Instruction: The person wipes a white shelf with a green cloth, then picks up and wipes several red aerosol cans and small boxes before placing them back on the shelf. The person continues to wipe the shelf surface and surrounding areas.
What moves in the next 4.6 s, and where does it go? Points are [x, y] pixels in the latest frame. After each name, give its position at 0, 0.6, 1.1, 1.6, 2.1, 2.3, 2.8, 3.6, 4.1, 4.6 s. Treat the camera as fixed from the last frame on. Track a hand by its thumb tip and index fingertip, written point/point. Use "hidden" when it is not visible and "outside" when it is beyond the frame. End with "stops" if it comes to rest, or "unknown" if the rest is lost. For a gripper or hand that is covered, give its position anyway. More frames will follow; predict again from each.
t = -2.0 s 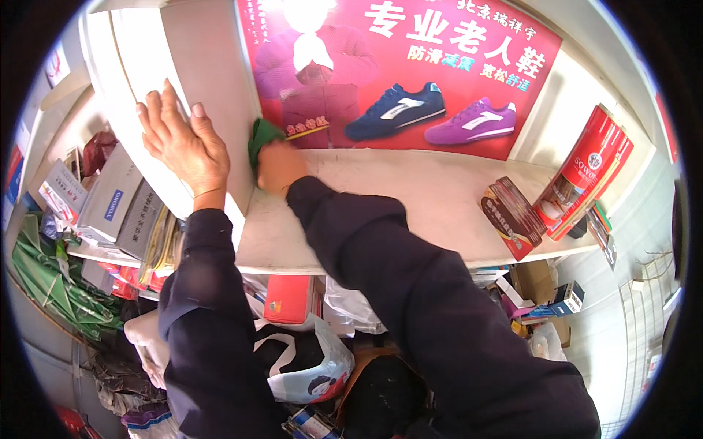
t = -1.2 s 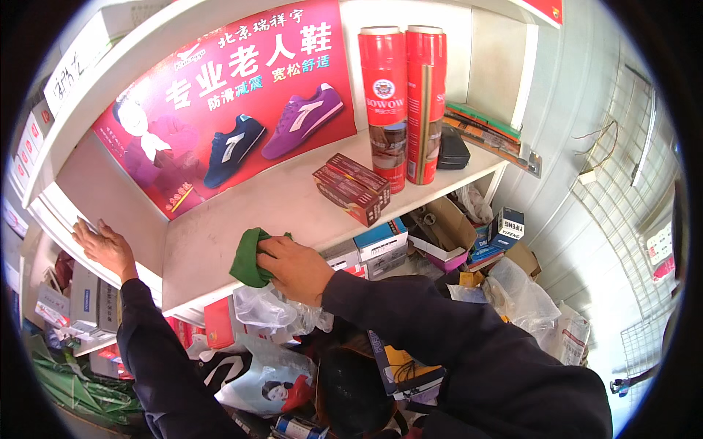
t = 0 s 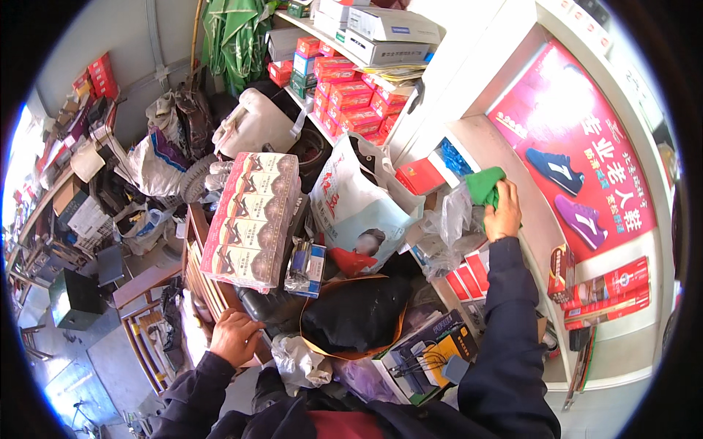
green cloth: [483, 185] [424, 121] [400, 179] [371, 313] [336, 355] [327, 349] [399, 149] [494, 11] [439, 39] [435, 62]
left hand: [260, 335]/[261, 329] [272, 331]/[272, 328] [275, 328]/[273, 325] [284, 334]/[283, 324] [336, 377]/[333, 349] [334, 360]/[330, 340] [413, 149]/[399, 129] [502, 31]/[493, 9] [451, 40]/[437, 34] [452, 71]/[435, 60]
right hand: [494, 205]/[498, 181] [436, 136]/[433, 115] [404, 181]/[407, 166] [397, 307]/[391, 291] [361, 368]/[360, 352] [453, 301]/[474, 276] [492, 254]/[510, 229] [514, 253]/[523, 221] stops

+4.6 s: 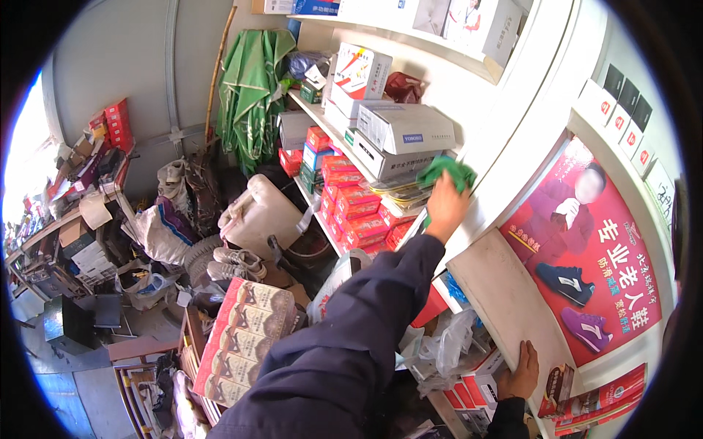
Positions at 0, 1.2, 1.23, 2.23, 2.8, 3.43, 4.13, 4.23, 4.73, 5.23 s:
green cloth: [448, 172] [429, 250] [427, 252] [412, 252] [413, 316] outside outside outside outside outside
left hand: [466, 183]/[448, 169] [432, 261]/[427, 256] [429, 265]/[423, 260] [426, 252]/[421, 253] [424, 320]/[423, 314] outside outside outside outside outside
right hand: [511, 374]/[525, 343] [510, 370]/[524, 342] [511, 370]/[524, 342] [512, 369]/[527, 341] [508, 356]/[526, 332] outside outside outside outside outside

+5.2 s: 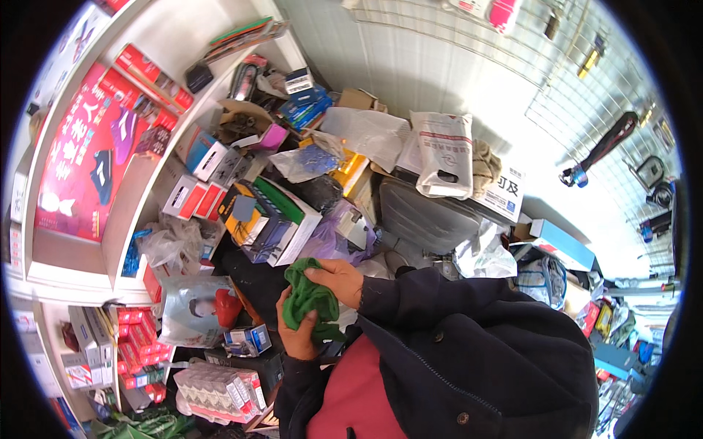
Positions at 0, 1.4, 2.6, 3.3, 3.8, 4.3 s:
green cloth: [309, 299] [330, 253] [298, 302] [281, 314] [252, 309] [287, 309]
beige rag: [484, 169] [487, 168] [287, 222] [296, 239] [296, 189] [315, 163]
left hand: [311, 310]/[289, 287] [314, 255]/[312, 251] [269, 309]/[274, 293] [271, 314]/[266, 309] [228, 325]/[234, 312] [265, 319]/[271, 316]
right hand: [305, 270]/[293, 272] [484, 195]/[492, 181] [331, 184]/[310, 174] [307, 164]/[298, 173] [314, 131]/[304, 140] [331, 120]/[320, 134]

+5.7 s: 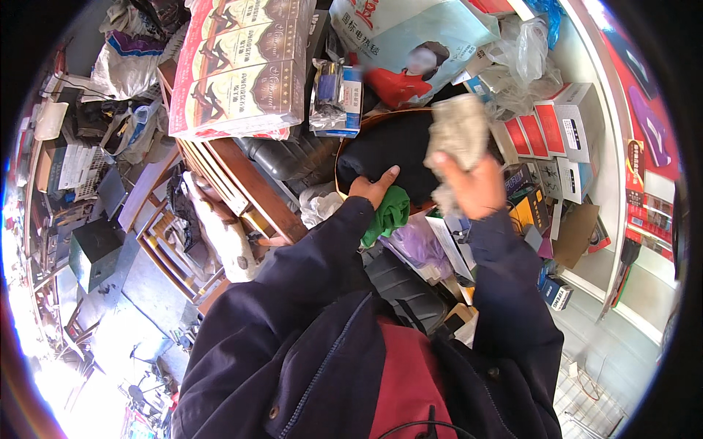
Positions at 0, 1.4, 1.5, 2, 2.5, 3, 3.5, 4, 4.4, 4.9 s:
beige rag: [457, 140] [450, 134] [468, 129] [406, 168] [459, 128] [390, 222] [406, 159] [399, 205] [418, 294] [447, 334]
left hand: [393, 170]/[374, 178] [382, 180]/[378, 200] [380, 181]/[374, 199] [373, 179]/[372, 197] [374, 175]/[364, 188] [365, 170]/[354, 184] [363, 170]/[351, 183] [355, 183]/[349, 181] [400, 190]/[404, 182] [457, 166]/[461, 152]
right hand: [440, 157]/[444, 146] [465, 149]/[468, 134] [479, 139]/[488, 125] [388, 182]/[402, 187] [449, 131]/[462, 130] [386, 225]/[391, 223] [393, 177]/[408, 165] [392, 215]/[389, 207] [433, 297]/[428, 249] [459, 347]/[467, 308]

